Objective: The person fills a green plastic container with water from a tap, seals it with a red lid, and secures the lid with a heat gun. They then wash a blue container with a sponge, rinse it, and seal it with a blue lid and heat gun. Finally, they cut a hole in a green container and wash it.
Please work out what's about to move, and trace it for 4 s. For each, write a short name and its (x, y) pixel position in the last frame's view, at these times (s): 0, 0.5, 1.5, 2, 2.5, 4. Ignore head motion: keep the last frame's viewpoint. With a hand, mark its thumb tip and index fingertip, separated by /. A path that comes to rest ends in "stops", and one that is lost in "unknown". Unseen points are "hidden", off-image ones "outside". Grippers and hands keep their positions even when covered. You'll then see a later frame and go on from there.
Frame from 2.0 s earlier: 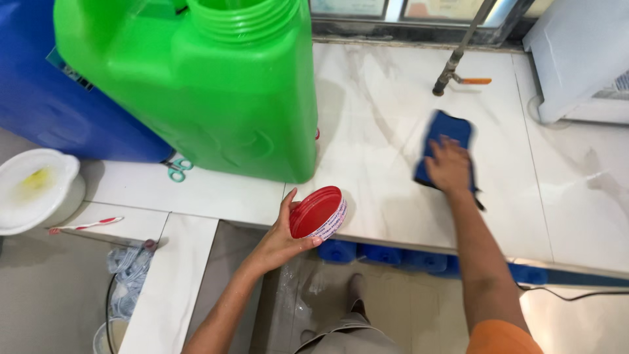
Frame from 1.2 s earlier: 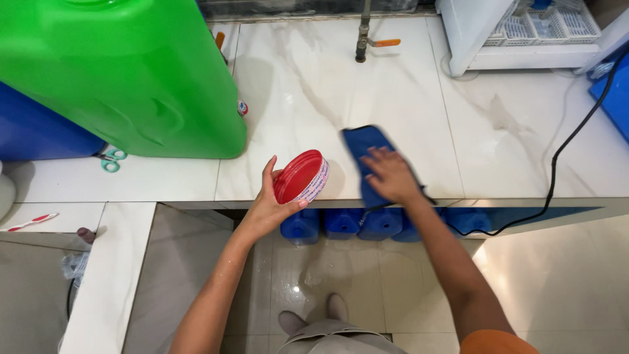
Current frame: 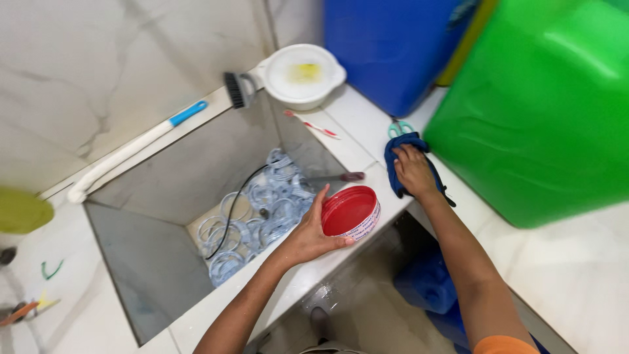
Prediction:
red screw lid with printed seal: (350, 213) (295, 206) (138, 187) (133, 145) (135, 129) (263, 187)
dark blue cloth: (411, 165) (364, 146) (355, 144) stops
left hand: (354, 245)/(326, 185) (303, 237)/(266, 186) (153, 221)/(98, 185) outside outside (282, 217)/(261, 170)
right hand: (396, 160)/(395, 148) (352, 138)/(363, 127) (176, 201)/(162, 200) (153, 175)/(137, 167) (149, 162)/(141, 156) (273, 168)/(260, 171)

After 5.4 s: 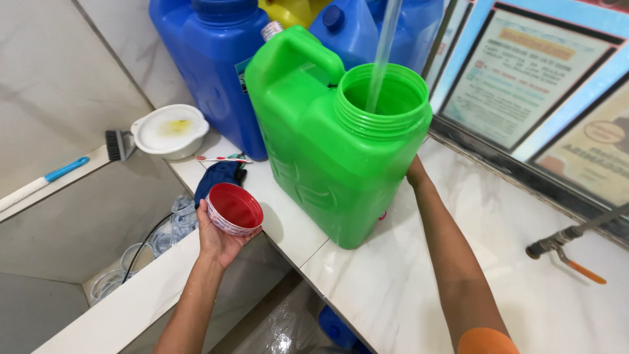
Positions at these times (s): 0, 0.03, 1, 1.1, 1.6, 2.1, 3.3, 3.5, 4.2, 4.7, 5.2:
red screw lid with printed seal: (234, 208) (234, 208) (327, 33) (336, 35) (330, 37) (325, 37) (331, 44) (331, 42) stops
left hand: (201, 202)/(236, 194) (201, 200)/(235, 192) (320, 51)/(320, 29) (323, 54)/(321, 26) (319, 60)/(320, 31) (314, 61)/(317, 34) stops
right hand: (389, 147)/(385, 138) (389, 146)/(385, 137) (385, 152)/(390, 126) (387, 152)/(390, 127) (394, 155)/(405, 122) (399, 153)/(405, 124) (387, 156)/(405, 123) (388, 154)/(406, 120) (387, 149)/(404, 117) (396, 152)/(409, 126) (420, 186)/(418, 156)

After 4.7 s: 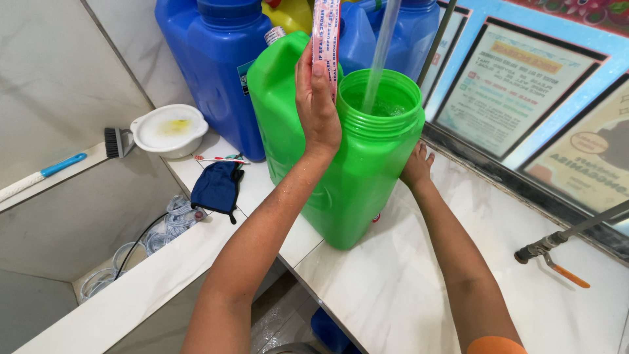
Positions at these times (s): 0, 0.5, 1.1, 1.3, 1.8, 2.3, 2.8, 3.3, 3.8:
right hand: (390, 156)/(403, 131) (413, 190)/(411, 160) (394, 162)/(400, 139) (385, 160)/(404, 131) (381, 162)/(398, 131) (388, 157)/(403, 133) (411, 192)/(412, 157) (406, 185)/(407, 152) (384, 159)/(403, 132)

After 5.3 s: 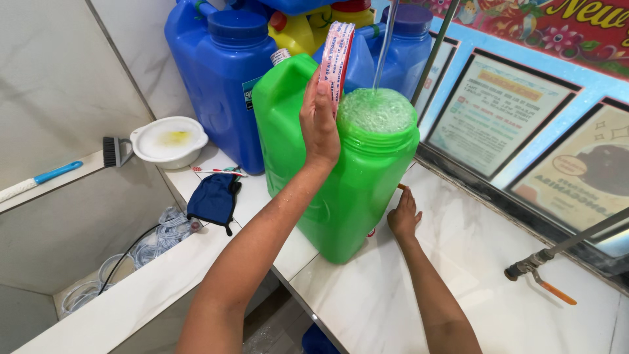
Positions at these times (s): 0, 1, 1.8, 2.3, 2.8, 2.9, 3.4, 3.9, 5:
red screw lid with printed seal: (336, 67) (335, 66) (359, 71) (379, 111) (381, 112) (381, 114) (380, 122) (379, 114) (398, 120)
left hand: (319, 84)/(324, 62) (322, 84)/(326, 61) (351, 93)/(342, 61) (405, 131)/(385, 104) (424, 136)/(396, 104) (427, 136)/(399, 96) (370, 155)/(392, 115) (346, 77)/(313, 52) (393, 118)/(382, 99)
right hand: (397, 210)/(409, 185) (381, 185)/(396, 164) (413, 142)/(412, 139) (407, 105)/(384, 92) (407, 91)/(390, 84) (390, 83)/(372, 82) (410, 101)/(400, 93) (429, 100)/(414, 107) (427, 99)/(419, 93)

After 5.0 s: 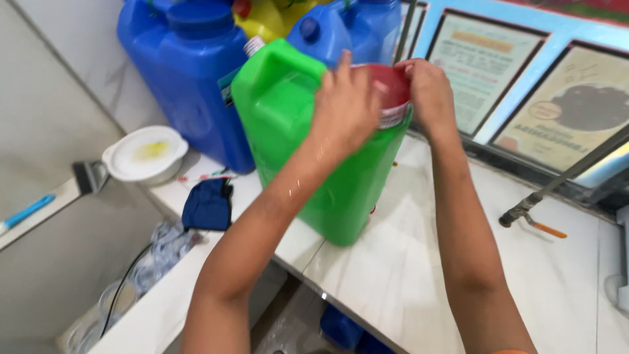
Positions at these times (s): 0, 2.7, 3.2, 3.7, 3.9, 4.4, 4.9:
green plastic water container: (314, 148) outside outside outside outside outside outside
left hand: (378, 91)/(362, 73) outside outside outside outside outside unknown
right hand: (407, 67)/(396, 62) outside unknown

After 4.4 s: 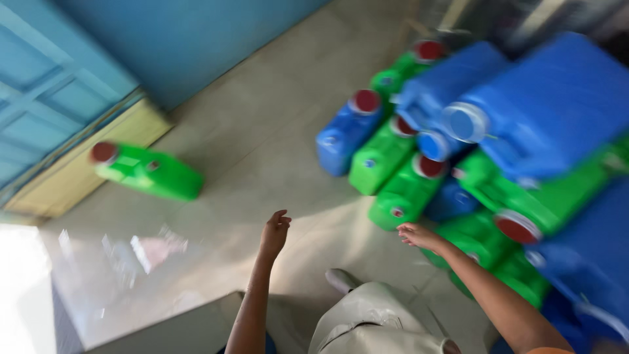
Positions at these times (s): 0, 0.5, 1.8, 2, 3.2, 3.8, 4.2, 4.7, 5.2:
blue plastic water container with blue lid: (545, 106) (545, 106) hidden hidden outside outside outside outside outside
left hand: (286, 222)/(286, 211) (479, 198)/(477, 191) unknown
right hand: (396, 228)/(392, 227) (546, 269)/(537, 261) outside unknown

